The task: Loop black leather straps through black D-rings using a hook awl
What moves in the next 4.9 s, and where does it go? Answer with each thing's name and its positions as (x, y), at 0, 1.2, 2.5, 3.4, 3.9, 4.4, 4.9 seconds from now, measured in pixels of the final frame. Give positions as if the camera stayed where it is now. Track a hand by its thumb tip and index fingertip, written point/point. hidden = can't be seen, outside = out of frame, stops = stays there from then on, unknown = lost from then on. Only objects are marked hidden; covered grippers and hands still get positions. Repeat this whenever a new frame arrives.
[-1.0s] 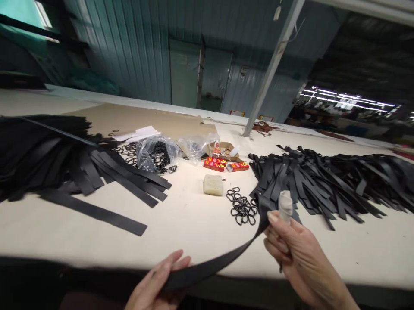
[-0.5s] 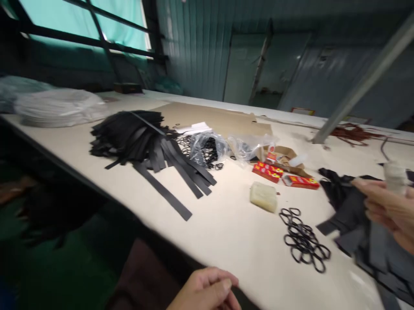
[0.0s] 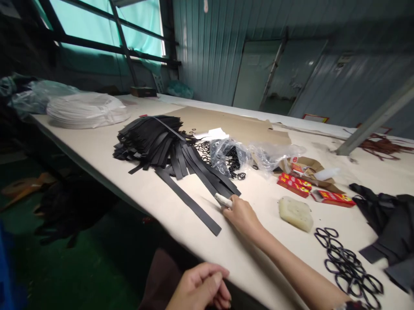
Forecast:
hook awl with white wrapped handle: (224, 201) hidden (321, 222) (324, 292) (309, 303) (299, 300) outside
black leather strap: (206, 175) (288, 266) (288, 285) (288, 300) (260, 277) (244, 289) outside
black D-ring: hidden hidden hidden (294, 290) (266, 276) (257, 289) outside
left hand: (223, 267)/(228, 272) (244, 232)/(251, 213) (295, 281)/(302, 301) (291, 301)/outside (259, 279)/outside (249, 294)/(247, 299) (244, 306)/(256, 308)

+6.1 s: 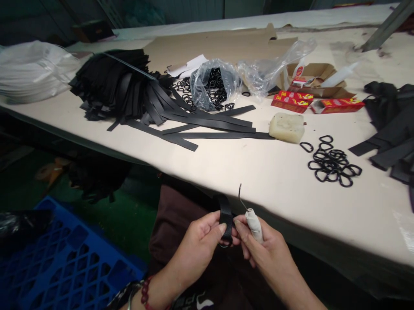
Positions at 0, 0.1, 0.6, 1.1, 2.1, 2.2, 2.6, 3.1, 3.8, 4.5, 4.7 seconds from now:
hook awl with white wrapped handle: (254, 226) (255, 225) (254, 226) (248, 239) (254, 275) (258, 273) (268, 225) (265, 218) (285, 164) hidden hidden
black leather strap: (225, 215) (227, 216) (233, 215) (234, 211) (244, 214) (244, 213) (241, 210) (233, 213) (221, 169) (219, 152) (226, 155)
black D-ring: (224, 245) (225, 246) hidden hidden hidden hidden hidden hidden (217, 208) hidden (223, 197)
left hand: (231, 223)/(242, 217) (232, 226)/(243, 217) (236, 230)/(248, 221) (238, 226)/(248, 218) (242, 230)/(253, 222) (244, 229)/(254, 218) (243, 225)/(250, 209) (235, 223)/(250, 216) (225, 180)/(246, 161) unknown
right hand: (235, 221)/(233, 227) (235, 222)/(233, 229) (236, 226)/(238, 234) (247, 236)/(239, 225) (263, 256)/(247, 243) (259, 248)/(246, 238) (244, 220)/(243, 230) (239, 216)/(245, 230) (238, 166)/(240, 186) (243, 139)/(247, 148) (249, 138)/(256, 150)

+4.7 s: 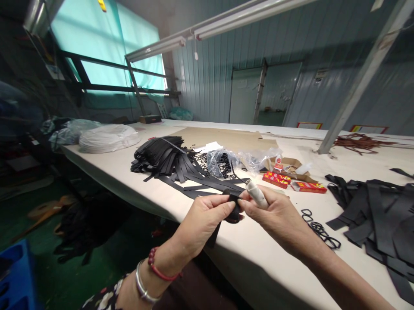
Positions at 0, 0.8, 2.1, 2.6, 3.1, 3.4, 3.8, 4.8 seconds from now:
hook awl with white wrapped handle: (257, 195) (246, 247) (255, 249) (257, 209) (250, 203) (251, 199) (252, 199) (248, 186)
black leather strap: (233, 205) (241, 199) (240, 212) (234, 215) (231, 213) (230, 204) (230, 206) (226, 196)
black D-ring: (232, 220) (241, 219) (240, 234) (235, 233) (230, 230) (228, 224) (229, 224) (225, 208)
left hand: (243, 203)/(250, 201) (249, 207)/(258, 201) (242, 221)/(252, 223) (238, 220)/(247, 217) (234, 218)/(242, 214) (234, 210)/(240, 201) (235, 211)/(242, 200) (230, 197)/(236, 185)
right hand: (240, 200)/(244, 205) (252, 222)/(243, 215) (252, 228)/(244, 229) (238, 215)/(240, 223) (235, 214)/(239, 220) (235, 202)/(238, 213) (234, 204)/(239, 213) (232, 191)/(234, 197)

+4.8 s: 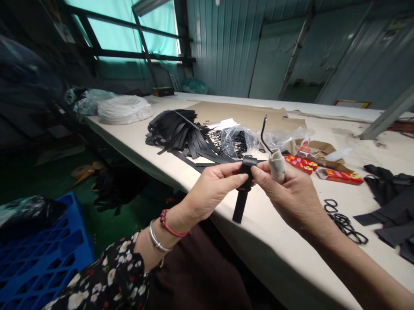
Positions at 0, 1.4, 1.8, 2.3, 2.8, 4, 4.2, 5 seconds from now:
hook awl with white wrapped handle: (277, 166) (279, 195) (270, 201) (267, 224) (260, 240) (270, 243) (275, 239) (338, 175)
black leather strap: (246, 175) (256, 189) (255, 186) (257, 186) (261, 190) (259, 195) (260, 194) (261, 184)
black D-ring: (244, 189) (251, 215) (247, 214) (253, 216) hidden hidden hidden hidden
left hand: (252, 177)/(260, 163) (265, 198)/(268, 208) (261, 200)/(263, 211) (259, 205)/(261, 215) (262, 210)/(272, 208) (257, 222)/(266, 225) (260, 221)/(270, 230) (263, 199)/(268, 202)
right hand: (254, 170)/(256, 177) (258, 192)/(262, 206) (255, 198)/(256, 208) (267, 216)/(258, 205) (271, 220)/(259, 220) (272, 223)/(261, 226) (274, 226)/(265, 226) (325, 168)/(319, 175)

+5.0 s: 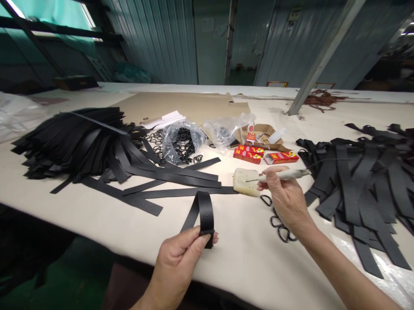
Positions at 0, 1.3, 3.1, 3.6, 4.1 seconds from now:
hook awl with white wrapped handle: (283, 175) (283, 251) (242, 292) (240, 288) (239, 284)
black leather strap: (205, 209) (214, 239) (175, 239) (201, 275) (184, 260)
left hand: (209, 237)/(217, 236) (202, 280)/(230, 273) (180, 262)/(187, 301) (192, 294)/outside (185, 297)/outside
right hand: (270, 169)/(266, 175) (286, 238)/(257, 248) (234, 268)/(218, 276) unknown

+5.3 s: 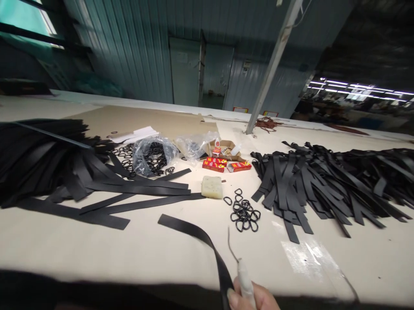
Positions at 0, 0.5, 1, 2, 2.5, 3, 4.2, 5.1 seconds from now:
hook awl with white wrapped handle: hidden (280, 252) (269, 276) (271, 204) (272, 181) (184, 192) (201, 233) (250, 206)
black leather strap: hidden (251, 230) (242, 254) (251, 242) (280, 177) hidden hidden hidden
black leather strap: (155, 202) (155, 202) (155, 202) (155, 202) (155, 202) (150, 202) (154, 241) (179, 255)

